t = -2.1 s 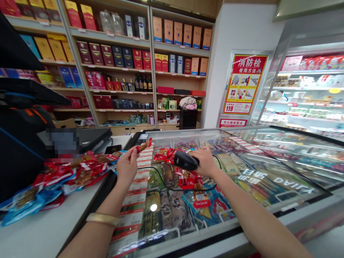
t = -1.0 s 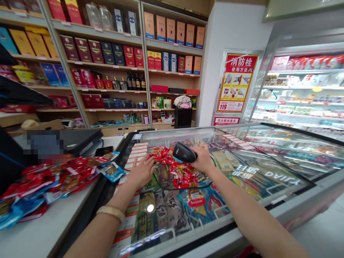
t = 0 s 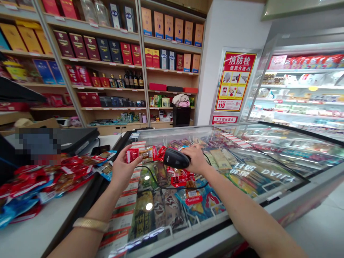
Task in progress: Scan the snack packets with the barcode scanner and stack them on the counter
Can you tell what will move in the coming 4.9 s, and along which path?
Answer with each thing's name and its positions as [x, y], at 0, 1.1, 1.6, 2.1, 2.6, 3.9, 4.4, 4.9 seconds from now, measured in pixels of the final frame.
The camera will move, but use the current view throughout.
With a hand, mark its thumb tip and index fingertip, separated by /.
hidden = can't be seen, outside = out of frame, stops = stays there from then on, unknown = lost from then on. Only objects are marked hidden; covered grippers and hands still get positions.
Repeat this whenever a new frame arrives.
black barcode scanner: [176, 158] [182, 152] [184, 148] [184, 148] [185, 147] [177, 161] [180, 155] [191, 144]
red snack packet: [142, 153] [75, 158] hidden hidden hidden hidden hidden hidden
red snack packet: hidden [177, 180] [177, 180] [172, 175] [154, 161] [124, 156] hidden hidden
left hand: [143, 156]/[134, 145] [100, 153]/[97, 157] [165, 173]/[169, 164] [175, 180]/[171, 175] [154, 163]/[151, 160] [130, 154]/[131, 153] [103, 154]/[94, 154] [173, 183]/[179, 174]
right hand: [180, 164]/[178, 157] [184, 159]/[184, 153] [185, 155]/[187, 148] [185, 154]/[186, 148] [185, 155]/[186, 148] [182, 164]/[179, 158] [185, 161]/[182, 154] [191, 149]/[193, 145]

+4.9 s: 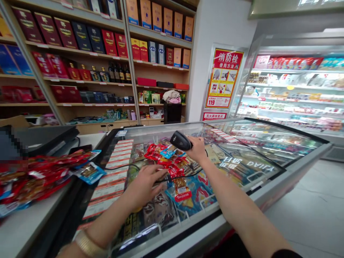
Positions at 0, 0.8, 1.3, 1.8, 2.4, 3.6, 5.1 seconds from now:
black barcode scanner: [181, 141] [177, 145] [174, 148] [165, 160] [169, 155] [176, 145] [168, 156]
red snack packet: [182, 191] [179, 201] [136, 158] [135, 157] [106, 152] [88, 173] [88, 173]
red snack packet: hidden hidden hidden hidden hidden [146, 169] [123, 160]
left hand: [162, 181]/[168, 172] [172, 205]/[181, 197] [136, 165]/[136, 155] [132, 165]/[134, 155] [110, 159]/[110, 152] [149, 164]/[148, 162] [124, 155]/[122, 151]
right hand: [181, 146]/[183, 142] [179, 152]/[180, 145] [179, 154]/[176, 147] [172, 163]/[168, 157] [174, 159]/[171, 153] [180, 151]/[179, 145] [172, 162]/[169, 155]

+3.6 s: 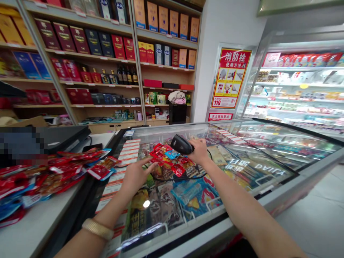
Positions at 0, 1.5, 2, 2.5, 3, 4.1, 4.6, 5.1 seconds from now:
black barcode scanner: [182, 145] [174, 156] [179, 149] [183, 143] [183, 142] [172, 154] [166, 158] [172, 151]
red snack packet: [153, 168] [132, 158] [102, 158] [104, 165] [104, 165] hidden hidden hidden
red snack packet: hidden hidden hidden [157, 158] [144, 159] [134, 160] hidden hidden
left hand: [156, 163]/[155, 161] [133, 154]/[131, 150] [94, 157]/[96, 150] [165, 173]/[168, 169] [141, 151]/[142, 150] [125, 151]/[124, 153] unknown
right hand: [185, 151]/[184, 145] [178, 162]/[175, 155] [182, 156]/[180, 150] [184, 150]/[185, 145] [186, 149]/[185, 144] [175, 161]/[173, 154] [167, 168]/[168, 160] [175, 159]/[175, 155]

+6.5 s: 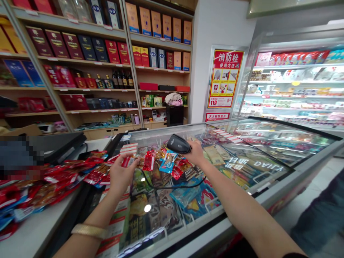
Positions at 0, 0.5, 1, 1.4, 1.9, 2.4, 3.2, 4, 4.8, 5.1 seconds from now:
black barcode scanner: [178, 145] [166, 160] [165, 160] [174, 150] [180, 144] [178, 144] [171, 152] [176, 148] stops
red snack packet: [139, 161] [143, 160] [141, 161] [79, 159] [103, 172] hidden hidden hidden hidden hidden
blue snack packet: [168, 161] [168, 161] [168, 161] [168, 161] [168, 161] [170, 159] [142, 154] [115, 161] [93, 167] [93, 167]
left hand: [139, 158]/[133, 155] [140, 162]/[139, 151] [141, 163]/[139, 151] [86, 158]/[67, 147] [141, 163]/[142, 153] [173, 175]/[173, 167] [141, 162]/[138, 159] unknown
right hand: [179, 153]/[180, 148] [170, 167]/[170, 160] [169, 167]/[168, 159] [175, 158]/[176, 153] [180, 151]/[181, 146] [179, 151]/[181, 147] [173, 160]/[174, 154] [176, 156]/[179, 151] stops

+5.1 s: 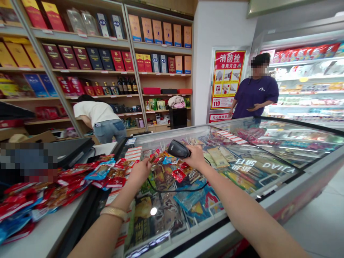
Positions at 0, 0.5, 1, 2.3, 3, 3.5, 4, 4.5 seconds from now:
black barcode scanner: [178, 150] [175, 154] [171, 162] [183, 146] [180, 148] [172, 161] [171, 161] [177, 153]
red snack packet: [155, 157] [144, 159] [142, 161] hidden hidden hidden hidden hidden
red snack packet: hidden hidden hidden [158, 156] [146, 153] [139, 160] [139, 161] [101, 165]
left hand: [149, 163]/[151, 165] [141, 164]/[138, 163] [141, 164]/[137, 161] [153, 161]/[153, 151] [145, 156]/[146, 159] [137, 162]/[138, 159] [135, 163]/[138, 161] [98, 170]/[99, 167]
right hand: [179, 157]/[181, 153] [178, 161]/[177, 154] [175, 166]/[174, 159] [184, 153]/[185, 148] [182, 154]/[183, 149] [176, 167]/[174, 160] [176, 167]/[174, 160] [181, 160]/[180, 153]

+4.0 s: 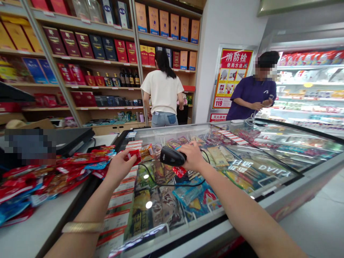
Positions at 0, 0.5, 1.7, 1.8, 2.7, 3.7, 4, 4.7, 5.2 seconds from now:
black barcode scanner: [173, 156] [179, 149] [185, 140] [185, 140] [174, 151] [186, 139] [185, 140] [186, 138] [175, 153]
red snack packet: [140, 154] [101, 155] hidden hidden hidden hidden hidden hidden hidden
blue snack packet: [171, 155] [171, 155] [170, 153] [163, 151] [153, 150] [128, 160] [128, 160] [128, 160] hidden
red snack packet: [181, 171] [181, 171] [181, 171] [181, 171] [181, 171] [181, 171] [181, 171] [161, 156] [145, 149]
left hand: [137, 155]/[139, 153] [99, 160]/[99, 158] [162, 159]/[167, 156] [157, 157]/[162, 156] [149, 156]/[149, 152] [157, 160]/[157, 152] [186, 181]/[188, 173] [165, 158]/[162, 153] [140, 150]/[137, 149]
right hand: [177, 162]/[175, 155] [182, 155]/[181, 149] [187, 148]/[188, 142] [186, 148]/[188, 143] [174, 160]/[175, 152] [186, 147]/[188, 143] [185, 148]/[187, 143] [188, 146]/[189, 142] [179, 160]/[179, 154]

